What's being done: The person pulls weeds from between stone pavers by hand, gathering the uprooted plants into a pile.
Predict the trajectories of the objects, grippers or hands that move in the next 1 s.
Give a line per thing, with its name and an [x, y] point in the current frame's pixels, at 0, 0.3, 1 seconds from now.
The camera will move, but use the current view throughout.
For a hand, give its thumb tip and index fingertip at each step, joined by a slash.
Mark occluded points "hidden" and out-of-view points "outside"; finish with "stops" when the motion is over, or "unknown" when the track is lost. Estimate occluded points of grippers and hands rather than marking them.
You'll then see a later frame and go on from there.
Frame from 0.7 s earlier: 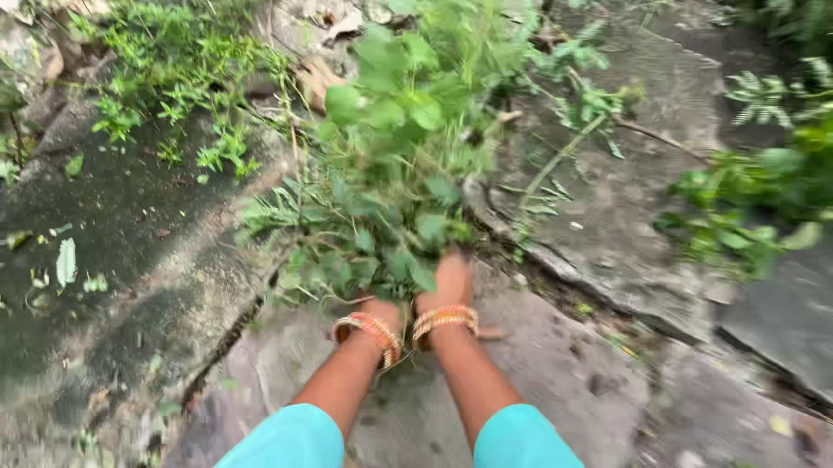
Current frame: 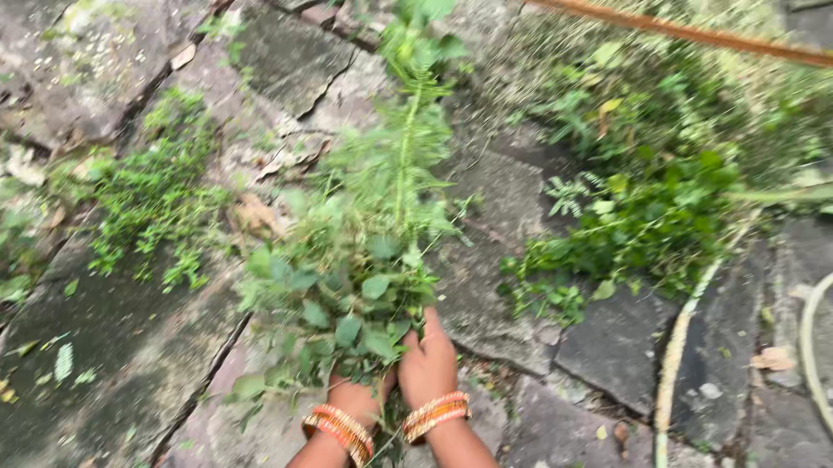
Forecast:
bunch of leafy green weeds: [358, 260] [395, 222] [413, 154]
left hand: [398, 359]/[393, 335] [448, 331]/[437, 311] [457, 296]/[451, 273]
right hand: [414, 328]/[415, 300] [472, 296]/[469, 275] [505, 237]/[503, 210]

